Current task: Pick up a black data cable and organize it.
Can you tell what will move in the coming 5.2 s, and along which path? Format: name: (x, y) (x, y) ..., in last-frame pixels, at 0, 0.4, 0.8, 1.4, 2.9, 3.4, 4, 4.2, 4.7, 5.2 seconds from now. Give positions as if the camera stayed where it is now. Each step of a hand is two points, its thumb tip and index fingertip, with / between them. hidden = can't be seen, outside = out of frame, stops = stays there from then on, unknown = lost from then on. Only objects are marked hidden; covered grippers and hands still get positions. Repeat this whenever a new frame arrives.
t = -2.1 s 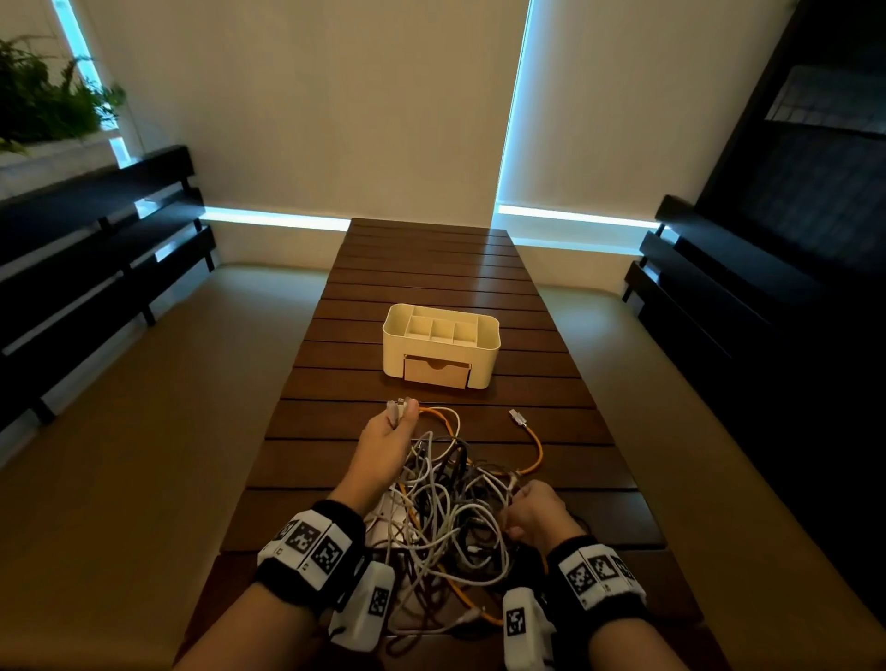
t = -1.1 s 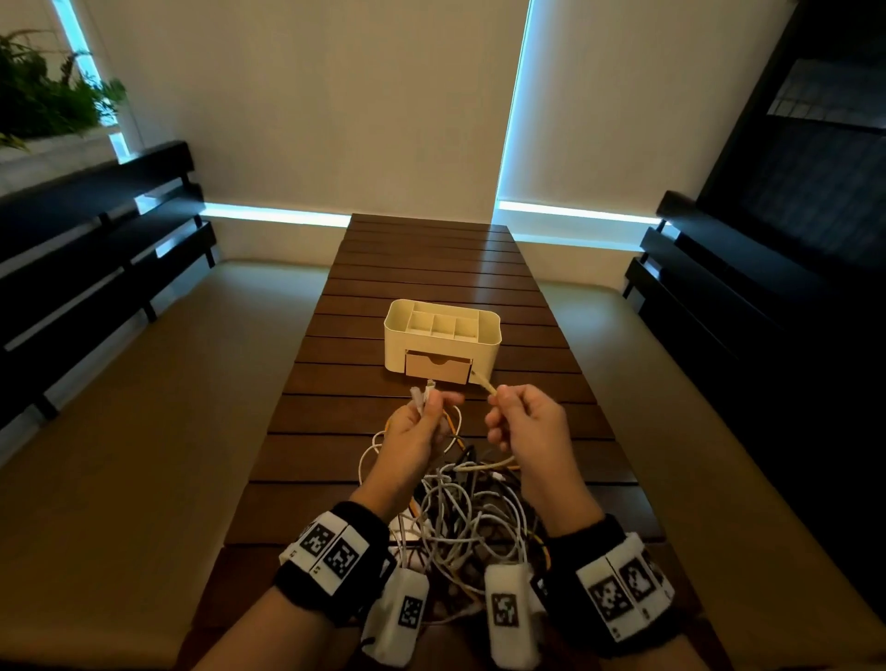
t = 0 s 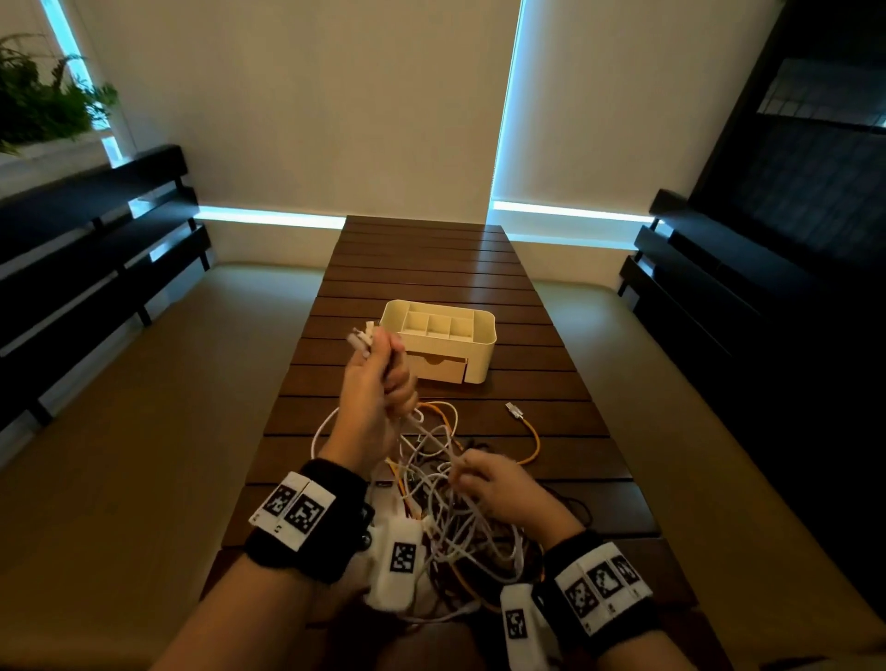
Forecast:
bunch of white data cables: (436, 477) (452, 491) (440, 475) (472, 479) (453, 467) (462, 472) (467, 479) (459, 485) (427, 487) (396, 490)
tangle of black and white cables: (485, 533) (485, 533) (485, 533) (485, 533) (485, 533) (485, 533) (485, 533) (485, 533) (485, 533) (490, 487)
left hand: (381, 327)/(405, 353) (466, 434)/(453, 451) (421, 324)/(435, 354) (466, 446)/(466, 440) (464, 376)/(471, 381) (497, 460)/(490, 433) (473, 467)/(462, 465) (463, 492)/(442, 482) (370, 396)/(352, 411) (269, 342)/(278, 369)
right hand: (458, 471)/(451, 479) (462, 440)/(472, 434) (471, 472)/(482, 476) (506, 408)/(496, 430) (469, 438)/(464, 441) (511, 383)/(505, 398) (511, 403)/(497, 400) (547, 375)/(531, 379) (457, 407)/(440, 394) (431, 511)/(434, 484)

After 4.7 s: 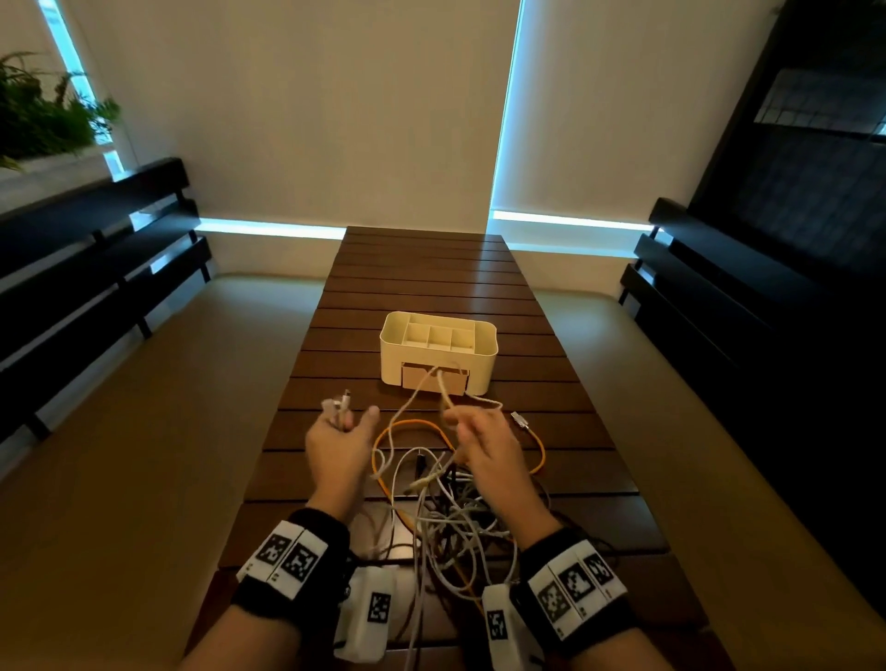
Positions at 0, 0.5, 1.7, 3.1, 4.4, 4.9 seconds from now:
bunch of white data cables: (429, 505) (398, 510) (404, 511) (414, 507) (434, 526) (436, 524)
orange data cable: (408, 425) (408, 425) (408, 425) (503, 474) (507, 466) (482, 480)
tangle of black and white cables: (482, 523) (495, 511) (541, 507) (593, 514) stops
left hand: (371, 412)/(353, 427) (269, 358)/(277, 385) (390, 516)/(374, 504) (355, 425)/(376, 435) (477, 501)/(466, 516) (391, 533)/(382, 541)
right hand: (460, 423)/(442, 409) (434, 530)/(437, 501) (491, 509)/(495, 501) (500, 477)/(498, 464) (488, 427)/(455, 444) (598, 373)/(572, 371)

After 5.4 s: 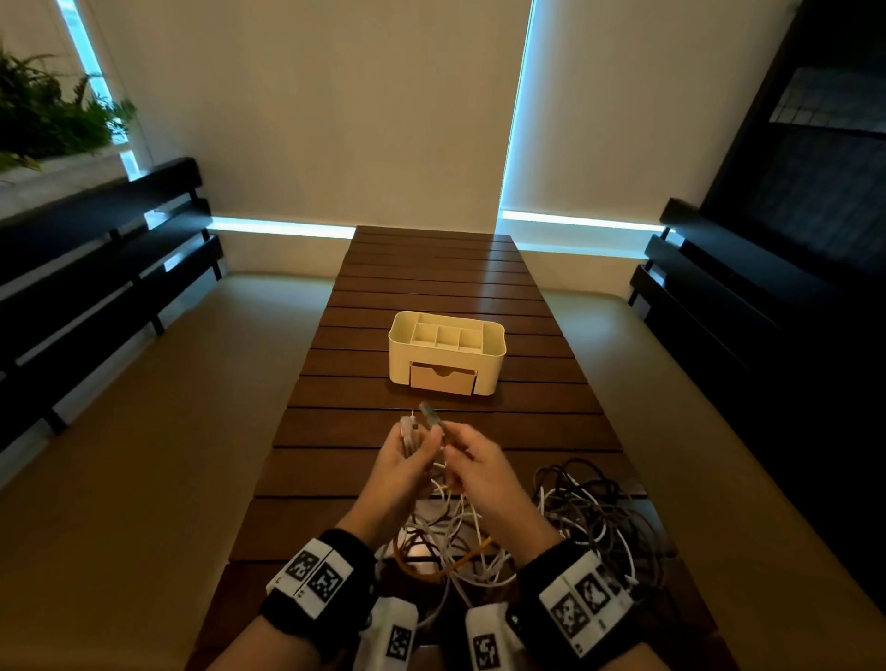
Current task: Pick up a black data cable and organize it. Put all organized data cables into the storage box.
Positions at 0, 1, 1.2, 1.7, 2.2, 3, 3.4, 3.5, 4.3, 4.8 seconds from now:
bunch of white data cables: (443, 526) (450, 526) (430, 501) (439, 510) (449, 522) (455, 527) (465, 541) (463, 542) (443, 516) (419, 492)
orange data cable: (450, 546) (461, 533) (461, 466) (466, 398) (517, 478) (453, 452) (490, 393) (493, 400) (382, 429) (304, 407)
left hand: (441, 431)/(440, 435) (476, 461)/(468, 479) (411, 384)/(415, 405) (417, 423)/(422, 451) (470, 459)/(473, 456) (416, 417)/(437, 419) (482, 456)/(479, 471) (465, 438)/(469, 458) (349, 380)/(361, 386) (236, 361)/(247, 368)
right hand: (446, 444)/(429, 424) (459, 444)/(475, 424) (458, 478)/(460, 485) (511, 395)/(492, 398) (489, 396)/(479, 395) (496, 442)/(494, 449) (465, 411)/(457, 409) (479, 412)/(470, 404) (515, 517)/(525, 520) (540, 505)/(548, 505)

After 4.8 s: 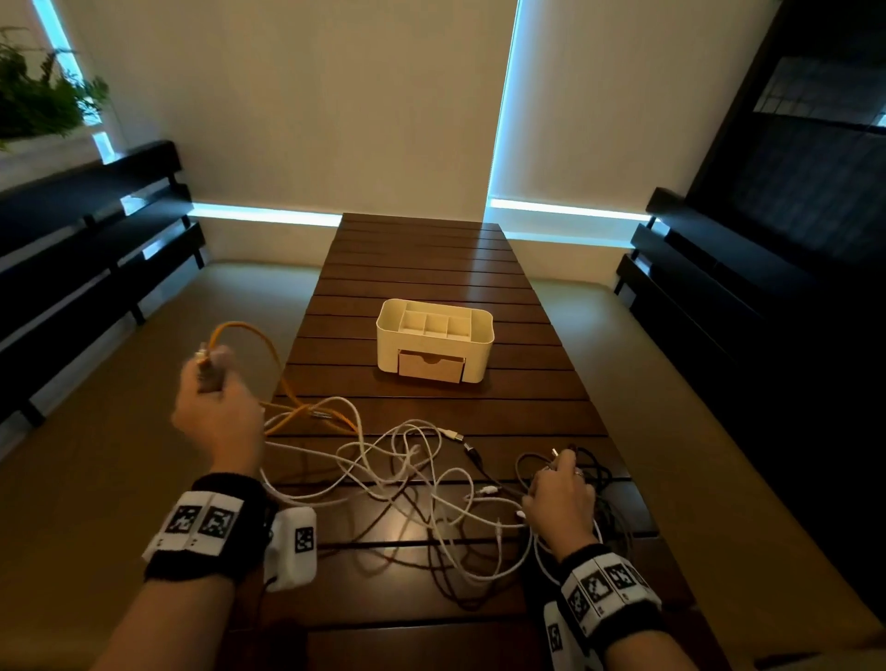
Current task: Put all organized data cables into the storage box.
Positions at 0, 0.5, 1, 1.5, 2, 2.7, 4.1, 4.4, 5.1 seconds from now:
bunch of white data cables: (408, 477) (405, 498) (397, 497) (417, 508) (427, 522) (425, 507) (436, 505) (426, 494) (423, 486)
orange data cable: (291, 394) (331, 412) (341, 436) (334, 446) (334, 451) (394, 453) (335, 453) (392, 459) (403, 458)
black data cable: (473, 457) (473, 457) (474, 471) (438, 411) (432, 433) (435, 461) (459, 443) (373, 379) (333, 395)
tangle of black and white cables: (579, 498) (543, 488) (543, 488) (543, 488) (543, 488) (543, 488) (543, 488) (509, 529) (532, 472)
left hand: (220, 348)/(232, 354) (392, 426)/(395, 443) (408, 484)/(396, 441) (417, 413)/(429, 435) (438, 423)/(444, 433) (332, 350)/(339, 387) (444, 387)/(454, 390) (388, 365)/(401, 368) (343, 380)/(353, 383)
right hand: (528, 488)/(535, 488) (498, 454)/(487, 444) (487, 480)/(487, 469) (443, 422)/(429, 406) (430, 448)/(461, 387) (489, 489)/(495, 502) (476, 487)/(469, 478) (484, 489)/(502, 487) (565, 391)/(565, 411)

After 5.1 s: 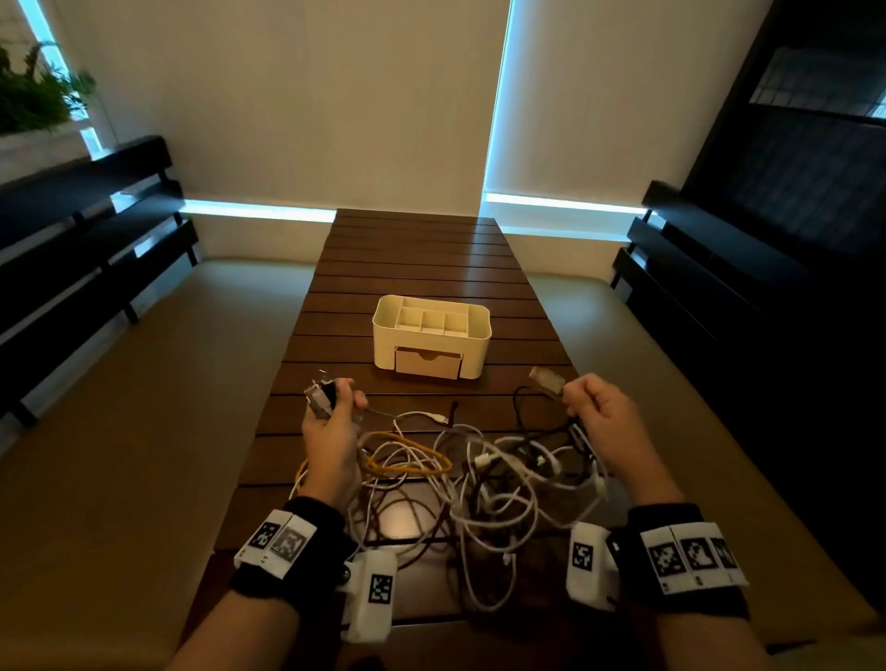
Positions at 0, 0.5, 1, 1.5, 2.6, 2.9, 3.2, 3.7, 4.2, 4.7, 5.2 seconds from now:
bunch of white data cables: (422, 484) (414, 494) (427, 504) (410, 501) (422, 507) (434, 506) (439, 490) (412, 483) (406, 491) (416, 502) (413, 508)
orange data cable: (401, 457) (400, 463) (336, 466) (347, 468) (341, 469) (339, 466) (404, 463) (394, 461) (391, 467) (366, 468) (371, 487)
black data cable: (330, 394) (413, 442) (482, 405) (502, 386) (477, 436) (437, 395) (411, 401) (326, 400) (341, 398) hidden hidden
tangle of black and white cables: (533, 470) (511, 497) (511, 497) (511, 497) (506, 506) (501, 508) (538, 497) (573, 493) (549, 487) (548, 499) (548, 464)
left hand: (340, 378)/(350, 381) (367, 375)/(381, 379) (455, 443)/(452, 413) (476, 492)/(463, 484) (466, 441)/(469, 450) (427, 395)/(435, 402) (365, 373)/(363, 375) (319, 374)/(316, 375) (357, 386)/(358, 382) (411, 476)/(394, 474) (410, 484)/(409, 478)
right hand: (564, 387)/(564, 406) (448, 472)/(438, 456) (497, 391)/(488, 396) (531, 353)/(522, 351) (486, 469)/(473, 458) (504, 479)/(508, 469) (575, 478)/(565, 476) (636, 492)/(635, 491) (581, 512)/(589, 448) (482, 491)/(472, 468) (564, 382)/(557, 388)

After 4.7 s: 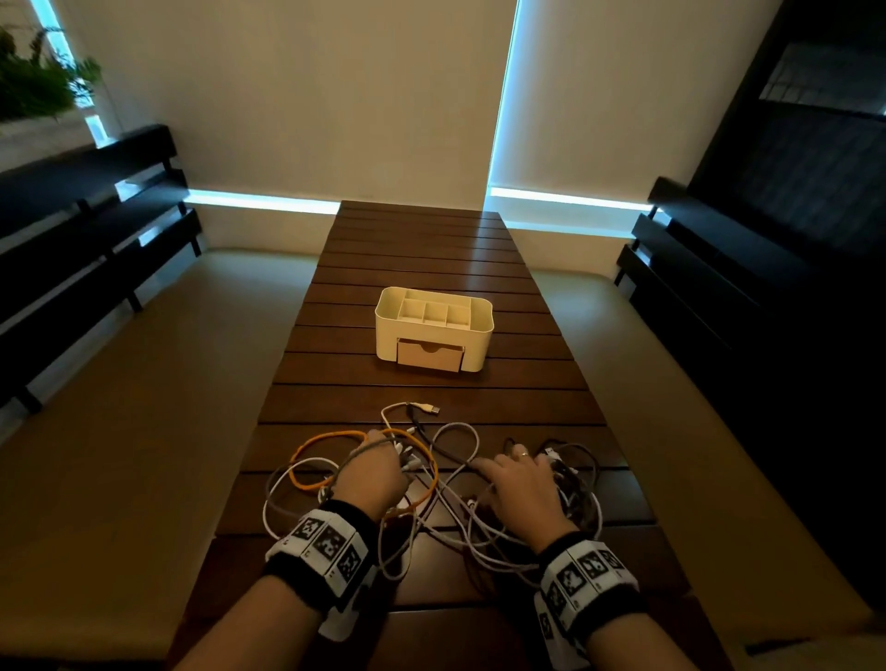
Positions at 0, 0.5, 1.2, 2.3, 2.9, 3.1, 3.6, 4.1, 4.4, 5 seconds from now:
bunch of white data cables: (415, 491) (413, 497) (409, 481) (372, 473) (385, 467) (401, 473) (436, 473) (461, 490) (439, 478) (404, 485)
orange data cable: (367, 457) (372, 476) (361, 454) (330, 456) (326, 445) (322, 446) (313, 451) (366, 461) (416, 464) (370, 470)
tangle of black and white cables: (547, 491) (548, 455) (525, 476) (561, 474) (609, 351) (662, 327) (631, 334) (557, 347) (587, 358) (581, 389)
left hand: (411, 466)/(395, 464) (410, 473)/(409, 467) (443, 526)/(410, 462) (376, 503)/(352, 503) (371, 496)/(349, 502) (370, 491)/(344, 500) (461, 444)/(463, 393) (515, 408)/(525, 408) (401, 374)/(408, 392) (296, 356)/(294, 382)
right hand: (482, 481)/(472, 459) (565, 374)/(558, 380) (493, 390)/(501, 414) (515, 534)/(529, 474) (624, 353)/(633, 334) (675, 326)/(711, 329) (664, 337)/(669, 337) (558, 351)/(568, 350) (616, 331)/(590, 340) (593, 383)/(597, 375)

